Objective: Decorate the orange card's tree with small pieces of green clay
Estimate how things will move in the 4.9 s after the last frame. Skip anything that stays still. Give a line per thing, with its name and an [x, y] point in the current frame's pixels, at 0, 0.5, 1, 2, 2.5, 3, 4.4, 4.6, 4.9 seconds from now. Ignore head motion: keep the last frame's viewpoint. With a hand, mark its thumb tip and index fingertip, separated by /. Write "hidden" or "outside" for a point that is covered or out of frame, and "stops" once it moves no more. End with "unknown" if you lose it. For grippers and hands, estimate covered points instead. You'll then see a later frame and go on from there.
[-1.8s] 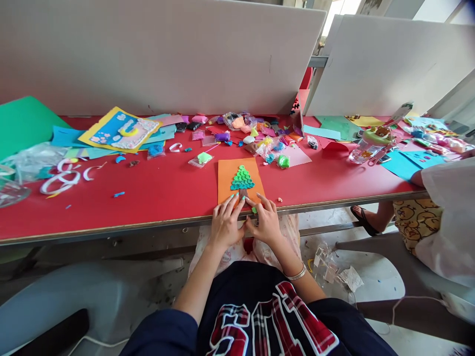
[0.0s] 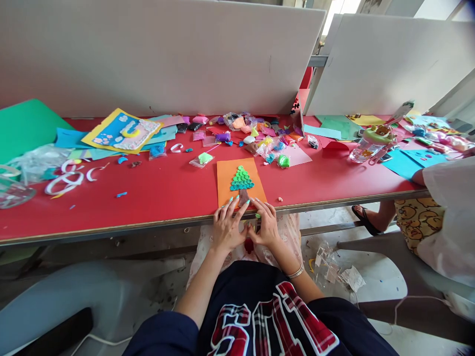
left hand: [248, 220]/[247, 203] [247, 221]/[246, 203] [248, 218]/[240, 198] [251, 216]/[244, 187] [254, 224]/[263, 202] [272, 236]/[262, 196] [272, 249]/[257, 199] [281, 263]/[275, 211] [259, 214]/[254, 175]

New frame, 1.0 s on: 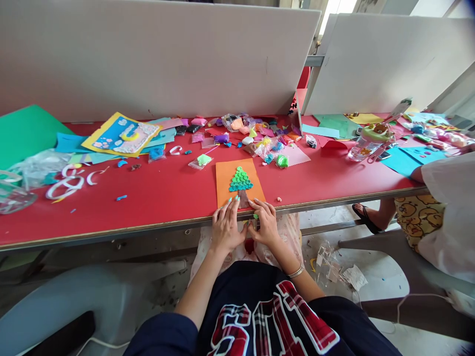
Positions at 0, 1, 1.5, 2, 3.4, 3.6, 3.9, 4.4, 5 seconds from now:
left hand: [247, 219]/[240, 198] [250, 216]/[243, 188] [253, 225]/[262, 202] [270, 236]/[260, 196] [271, 249]/[255, 199] [280, 262]/[272, 211] [257, 214]/[252, 175] [237, 160]/[243, 149] [248, 175]/[250, 169]

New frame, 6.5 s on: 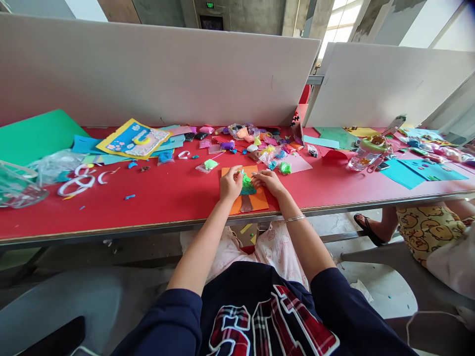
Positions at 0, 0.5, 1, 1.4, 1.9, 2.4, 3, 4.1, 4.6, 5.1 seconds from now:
small clear bag of red-orange clay: hidden hidden hidden [287, 152] [257, 140] [238, 161] [240, 168] [238, 166] [237, 169] [235, 172]
left hand: [240, 171]/[241, 167] [233, 161]/[237, 157] [222, 158]/[227, 158] [229, 161]/[234, 161] [236, 159]/[236, 155] [238, 164]/[238, 166] [235, 162]/[240, 169] [232, 157]/[231, 170] [231, 163]/[229, 171] [237, 169]/[239, 175]
right hand: [250, 173]/[253, 179] [289, 144]/[289, 145] [281, 150]/[288, 150] [282, 153]/[288, 151] [254, 137]/[253, 134] [234, 156]/[235, 151] [247, 173]/[235, 166] [232, 175]/[231, 164] [230, 180]/[227, 164] [233, 178]/[232, 173]

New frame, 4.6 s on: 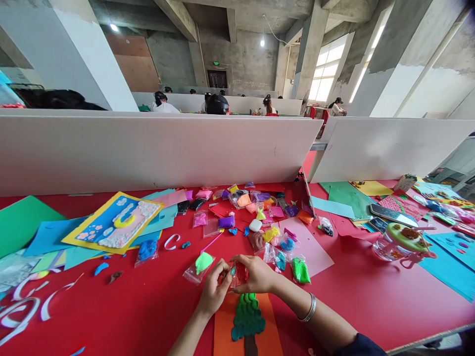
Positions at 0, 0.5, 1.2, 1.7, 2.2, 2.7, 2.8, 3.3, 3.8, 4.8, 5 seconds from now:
orange card with clay tree: [247, 320] [247, 320] [247, 320] [247, 320] [247, 320] [247, 320] [247, 320] [247, 320] [247, 320] [247, 320] [248, 309]
small clear bag of red-orange clay: [238, 274] [236, 276] [237, 273] [256, 243] [238, 267] [258, 239] [263, 236] [276, 252] stops
left hand: [231, 270]/[229, 278] [239, 276]/[241, 278] [237, 271]/[238, 274] [224, 263]/[224, 266] [227, 264]/[226, 259] [223, 265]/[226, 270] [223, 265]/[226, 271] outside outside [260, 332]/[251, 313] [238, 287]/[233, 268]
right hand: [230, 297]/[227, 263] [233, 287]/[232, 274] [237, 282]/[235, 266] [252, 253]/[252, 244] [233, 281]/[237, 244] [252, 246]/[255, 236] [256, 241]/[259, 231] outside outside [245, 327]/[257, 323] [257, 296]/[267, 299]

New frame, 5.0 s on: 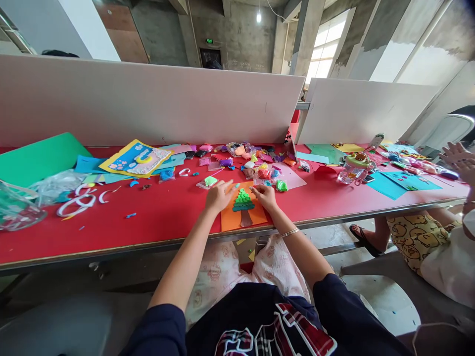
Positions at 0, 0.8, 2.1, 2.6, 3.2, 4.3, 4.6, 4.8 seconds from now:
orange card with clay tree: [243, 206] [244, 220] stops
left hand: [236, 188]/[232, 183] [243, 194]/[246, 185] [243, 194]/[244, 194] stops

